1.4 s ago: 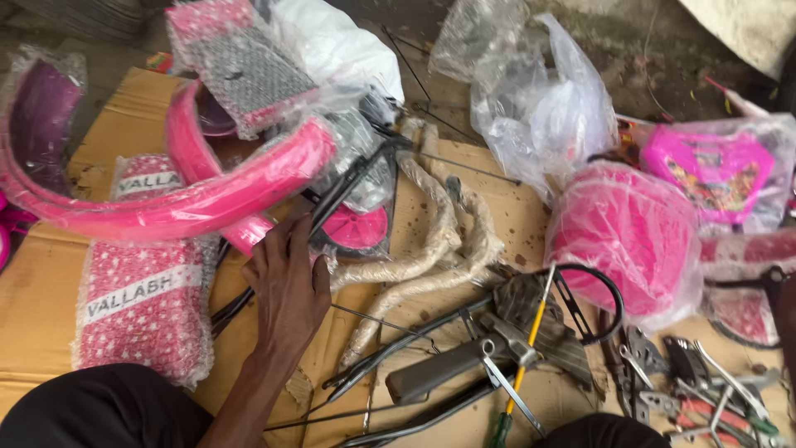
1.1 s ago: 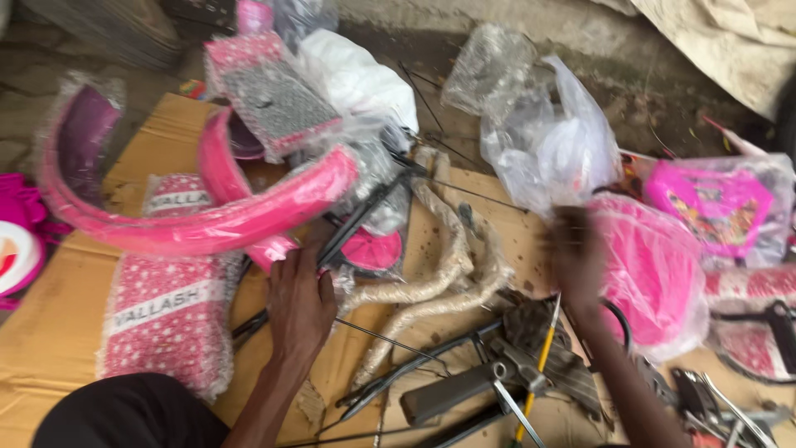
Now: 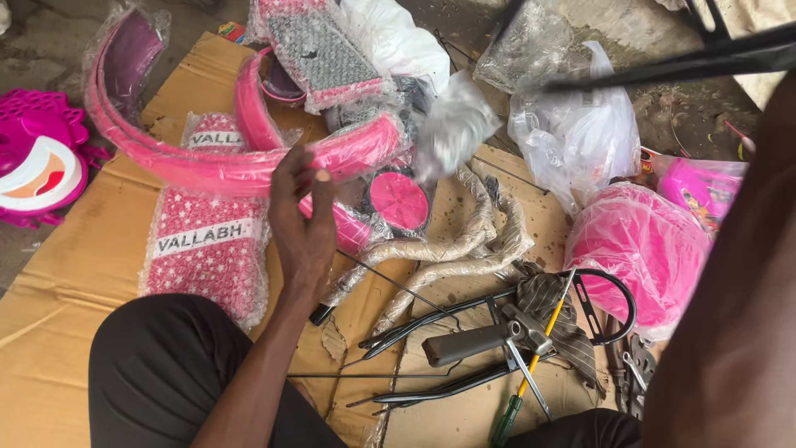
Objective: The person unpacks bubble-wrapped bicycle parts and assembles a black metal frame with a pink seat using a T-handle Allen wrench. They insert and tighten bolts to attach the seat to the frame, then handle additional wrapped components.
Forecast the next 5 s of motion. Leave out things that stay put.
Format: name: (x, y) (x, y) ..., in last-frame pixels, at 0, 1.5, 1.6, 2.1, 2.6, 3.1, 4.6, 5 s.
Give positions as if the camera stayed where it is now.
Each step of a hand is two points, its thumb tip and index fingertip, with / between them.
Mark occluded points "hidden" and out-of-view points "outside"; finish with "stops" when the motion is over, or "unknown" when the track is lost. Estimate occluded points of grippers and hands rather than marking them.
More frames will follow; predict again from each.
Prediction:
bubble-wrapped pink patterned seat: (208, 227) (240, 217) (252, 215) (422, 344) (523, 362) (590, 261) (441, 268) (443, 256)
black metal carrier frame: (684, 60) (498, 127) stops
long pink mudguard in plastic: (211, 172) (215, 74) (191, 70) (183, 152) (311, 179) (307, 126) stops
pink and purple mudguard in plastic: (261, 134) (299, 152) (307, 145) (197, 106) (237, 175) stops
small clear bag of silver parts: (453, 127) (491, 127) stops
left hand: (325, 174)/(307, 150) (247, 104)/(221, 63) (224, 85)/(193, 43) (289, 147)/(321, 92) (478, 228)/(519, 212) (354, 177)/(357, 160) (442, 205)/(417, 184) (445, 211)/(400, 189)
right hand: (754, 26)/(739, 26) (252, 246)/(280, 225) (273, 243)/(298, 217) (512, 349)/(515, 284) (596, 364)/(617, 309) (600, 336)/(647, 271) (473, 215)/(490, 197) (485, 212)/(489, 208)

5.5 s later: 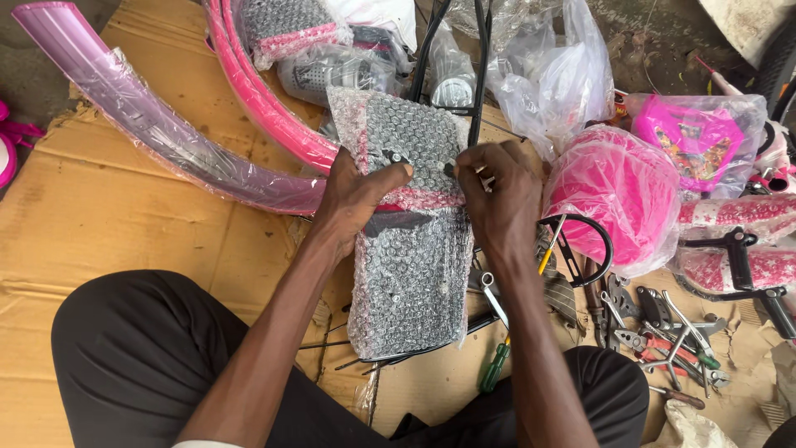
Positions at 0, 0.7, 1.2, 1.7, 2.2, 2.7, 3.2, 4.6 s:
left hand: (409, 172)/(358, 149) (408, 173)/(381, 145) (407, 176)/(367, 157) (406, 160)/(405, 150) (407, 165)/(399, 151) (406, 167)/(395, 150) (399, 157)/(388, 147) (396, 141)/(381, 152)
right hand: (458, 168)/(461, 161) (449, 164)/(448, 156) (443, 167)/(450, 164) (451, 165)/(453, 149) (449, 168)/(453, 163) (448, 165)/(454, 161) (498, 124)/(491, 119) (419, 147)/(417, 133)

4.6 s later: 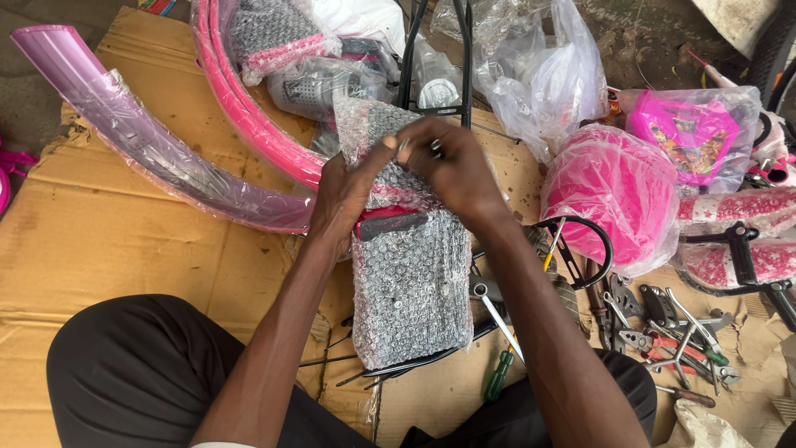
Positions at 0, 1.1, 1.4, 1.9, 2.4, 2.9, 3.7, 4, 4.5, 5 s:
bubble-wrapped pink patterned seat: (408, 234) (150, 96) (321, 56) outside outside outside (389, 30) (392, 42) (372, 29) (390, 50)
black metal carrier frame: (438, 77) (638, 100) (668, 83) (545, 6) (408, 88) (409, 138) (423, 110) (423, 117) (401, 110) (408, 112)
small clear bag of silver parts: (437, 78) (426, 92) (456, 84) hidden hidden hidden hidden hidden hidden hidden
left hand: (388, 149)/(375, 160) outside outside outside outside outside (349, 91)/(306, 12) (340, 115)/(295, 22) (321, 99)/(289, 9) (328, 122)/(302, 41)
right hand: (411, 155)/(409, 141) outside outside outside (534, 13)/(514, 10) (500, 121)/(478, 137) (498, 80)/(495, 105) (493, 92)/(490, 118) (476, 102)/(474, 97) (480, 95)/(486, 91)

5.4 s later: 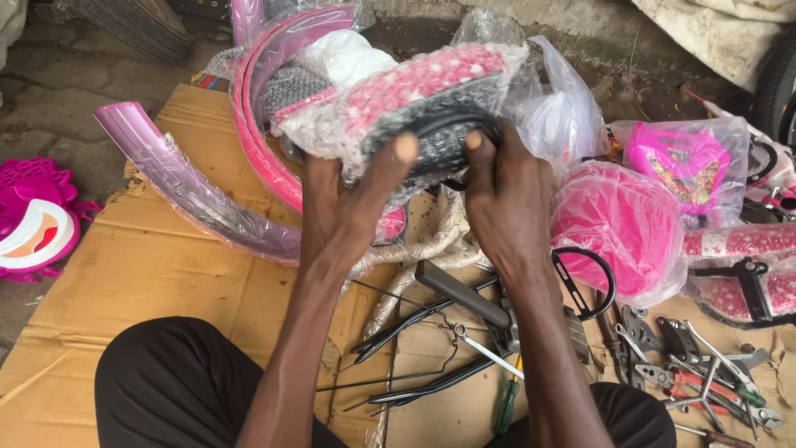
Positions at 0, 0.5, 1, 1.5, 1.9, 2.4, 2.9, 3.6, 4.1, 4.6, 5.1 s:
bubble-wrapped pink patterned seat: (410, 106) (386, 96) (393, 84) (393, 92) (395, 92) (391, 97) (377, 89) (418, 88) (457, 100) (490, 125) (489, 150)
black metal carrier frame: (442, 143) (409, 146) (413, 137) (413, 145) (411, 149) (409, 159) (406, 148) (435, 133) (477, 143) (511, 170) (517, 180)
left hand: (394, 168)/(375, 121) (350, 112)/(357, 121) (351, 84)/(335, 97) (347, 73)/(356, 115) (353, 92)/(359, 127) (332, 107)/(335, 101) (379, 152)/(353, 115) (415, 156)/(375, 149) (455, 142)/(435, 122) (523, 166)/(495, 141) (533, 191)/(501, 163)
right hand: (476, 132)/(474, 142) (452, 134)/(456, 134) (465, 130)/(464, 126) (459, 139)/(490, 109) (456, 141)/(487, 111) (438, 143)/(447, 152) (460, 163)/(454, 162) (506, 130)/(471, 133) (501, 227)/(495, 210) (490, 218)/(482, 208) (487, 214)/(493, 201)

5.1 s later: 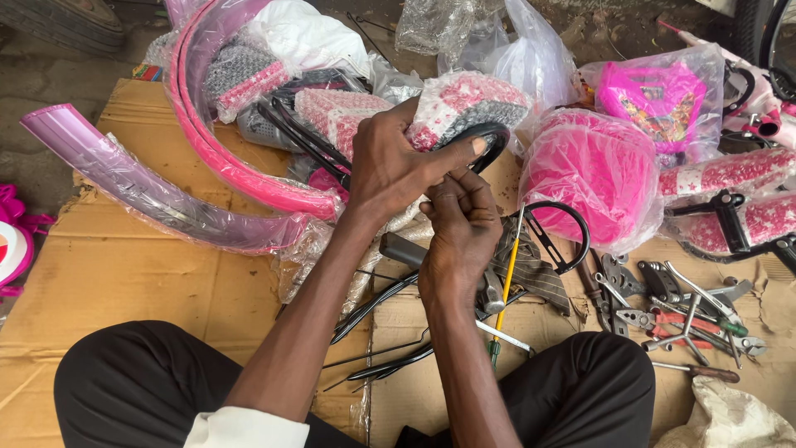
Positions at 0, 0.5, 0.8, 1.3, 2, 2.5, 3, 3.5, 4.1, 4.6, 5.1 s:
bubble-wrapped pink patterned seat: (429, 115) (439, 123) (437, 127) (435, 129) (432, 131) (437, 126) (439, 130) (443, 131) (442, 132) (449, 134) (451, 138)
black metal carrier frame: (463, 143) (469, 147) (468, 148) (468, 152) (465, 153) (470, 148) (470, 153) (473, 155) (472, 156) (477, 162) (478, 165)
left hand: (478, 152)/(447, 127) (486, 154)/(436, 111) (481, 158)/(441, 132) (484, 160)/(441, 125) (484, 157)/(437, 132) (486, 159)/(448, 140) (485, 164)/(440, 157) (488, 166)/(446, 157) (489, 165)/(442, 161) (492, 165)/(461, 143) (495, 166)/(462, 145)
right hand: (440, 184)/(446, 170) (446, 181)/(448, 174) (446, 179)/(447, 174) (444, 181)/(446, 177) (449, 186)/(443, 186) (449, 169)/(433, 187) (450, 179)/(457, 179) (449, 180)/(448, 187) (455, 181)/(451, 182) (488, 207)/(484, 200) (489, 194)/(492, 189)

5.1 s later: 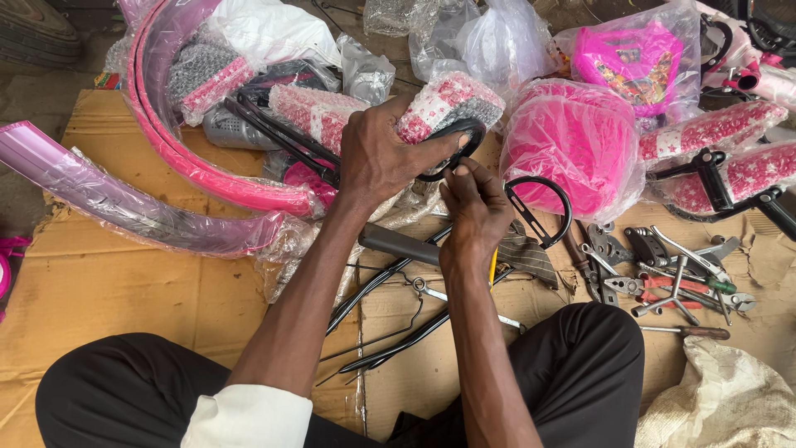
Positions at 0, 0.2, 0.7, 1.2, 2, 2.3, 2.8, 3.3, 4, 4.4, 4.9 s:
left hand: (462, 142)/(428, 121) (462, 143)/(433, 113) (458, 144)/(429, 111) (459, 146)/(429, 113) (457, 147)/(427, 103) (457, 150)/(425, 107) (455, 147)/(425, 110) (453, 149)/(425, 116) (460, 150)/(417, 110) (463, 152)/(418, 109) (463, 161)/(419, 112)
right hand: (463, 172)/(465, 166) (455, 162)/(459, 162) (445, 163)/(447, 161) (453, 155)/(445, 170) (448, 163)/(452, 172) (450, 164)/(455, 170) (448, 166)/(449, 171) (452, 169)/(450, 171) (428, 181)/(428, 181) (435, 178)/(431, 175) (441, 176)/(436, 178)

